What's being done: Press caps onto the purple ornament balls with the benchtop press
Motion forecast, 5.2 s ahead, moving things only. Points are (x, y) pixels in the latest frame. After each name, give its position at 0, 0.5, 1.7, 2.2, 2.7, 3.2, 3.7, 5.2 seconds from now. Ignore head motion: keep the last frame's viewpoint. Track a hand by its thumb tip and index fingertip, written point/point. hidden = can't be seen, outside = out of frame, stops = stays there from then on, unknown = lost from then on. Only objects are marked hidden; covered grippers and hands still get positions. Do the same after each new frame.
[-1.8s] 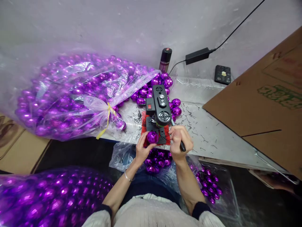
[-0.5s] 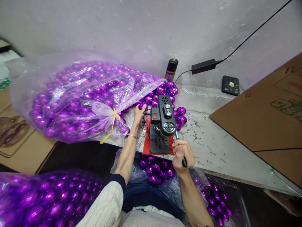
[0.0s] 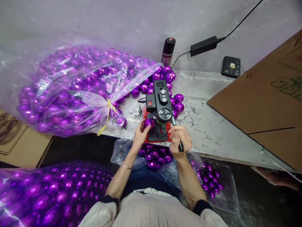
black press lever handle: (181, 146) (180, 146) (173, 148) (180, 146) (180, 146) (180, 146) (180, 146) (177, 148)
purple ornament ball: (149, 124) (159, 127) (157, 128) (159, 150) hidden hidden hidden hidden
purple ornament ball: (121, 122) (121, 122) (121, 122) (121, 122) (119, 119) (133, 116) (145, 122) (158, 127)
left hand: (149, 124)/(146, 118) (161, 132)/(156, 122) (161, 131)/(156, 122) (160, 154)/(154, 135) (122, 123)/(124, 115) (131, 111)/(132, 111) (144, 119)/(143, 116) (161, 132)/(156, 122)
right hand: (174, 132)/(169, 139) (173, 132)/(168, 139) (172, 139)/(165, 141) (175, 133)/(168, 139) (175, 134)/(168, 139) (174, 134)/(167, 140) (174, 134)/(168, 139) (173, 138)/(166, 140)

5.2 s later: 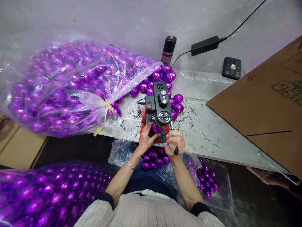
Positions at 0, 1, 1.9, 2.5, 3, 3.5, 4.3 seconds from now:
black press lever handle: (176, 151) (180, 149) (178, 150) (184, 147) (184, 149) stops
purple ornament ball: (157, 128) (157, 153) hidden hidden hidden hidden hidden
purple ornament ball: (134, 91) (134, 91) (135, 98) (150, 126) (155, 129) (150, 130) (155, 129)
left hand: (160, 133)/(154, 122) (159, 154)/(154, 139) (140, 98)/(135, 93) (152, 128)/(148, 121) (157, 133)/(152, 122) (153, 133)/(148, 123) (156, 133)/(153, 123)
right hand: (172, 140)/(165, 142) (175, 135)/(168, 142) (174, 137)/(167, 143) (176, 131)/(170, 139) (175, 133)/(168, 140) stops

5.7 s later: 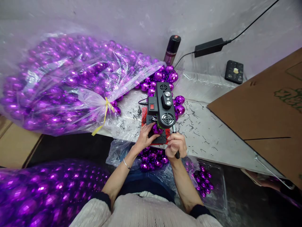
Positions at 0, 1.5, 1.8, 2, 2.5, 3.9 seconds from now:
black press lever handle: (177, 154) (182, 154) (181, 154) (182, 154) (185, 153) (183, 154)
purple ornament ball: hidden hidden (144, 100) (140, 108) (148, 126) (157, 129)
right hand: (174, 144)/(167, 145) (176, 140)/(169, 145) (176, 140)/(169, 145) (176, 140)/(169, 144) (178, 137)/(171, 144) (176, 140)/(169, 144)

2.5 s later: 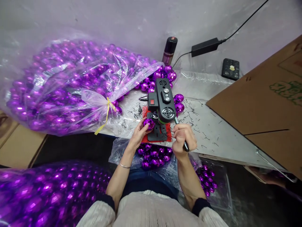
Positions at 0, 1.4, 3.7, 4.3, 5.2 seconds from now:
purple ornament ball: (149, 124) (158, 127) hidden hidden hidden
purple ornament ball: hidden hidden (149, 91) (142, 122) (156, 125)
left hand: (148, 123)/(147, 117) (162, 131)/(157, 121) (154, 88)/(149, 86) (144, 121)/(142, 116) (159, 130)/(153, 121)

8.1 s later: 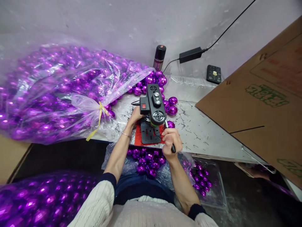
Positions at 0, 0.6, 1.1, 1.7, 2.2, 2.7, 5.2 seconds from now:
black press lever handle: (173, 148) (174, 148) (176, 148) (181, 142) (180, 144) (180, 146) (175, 147)
purple ornament ball: hidden (138, 133) (137, 132) (140, 129) (148, 129) (152, 129) hidden
right hand: (168, 136)/(162, 141) (168, 136)/(162, 141) (170, 134)/(164, 141) (172, 126)/(167, 138) (171, 128)/(166, 138) (171, 131)/(165, 138) (168, 133)/(163, 139)

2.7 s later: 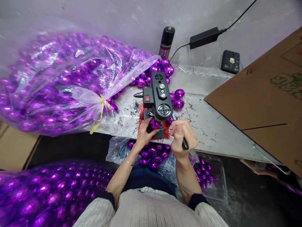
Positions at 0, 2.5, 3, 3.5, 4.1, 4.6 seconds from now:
black press lever handle: (185, 144) (180, 145) (182, 145) (181, 145) (182, 145) (175, 146)
purple ornament ball: (171, 119) hidden (142, 136) (149, 124) (155, 124) (154, 124)
right hand: (176, 127)/(169, 135) (173, 130)/(166, 136) (174, 129)/(168, 138) (174, 130)/(167, 138) (173, 130)/(168, 138) (171, 136)/(164, 138)

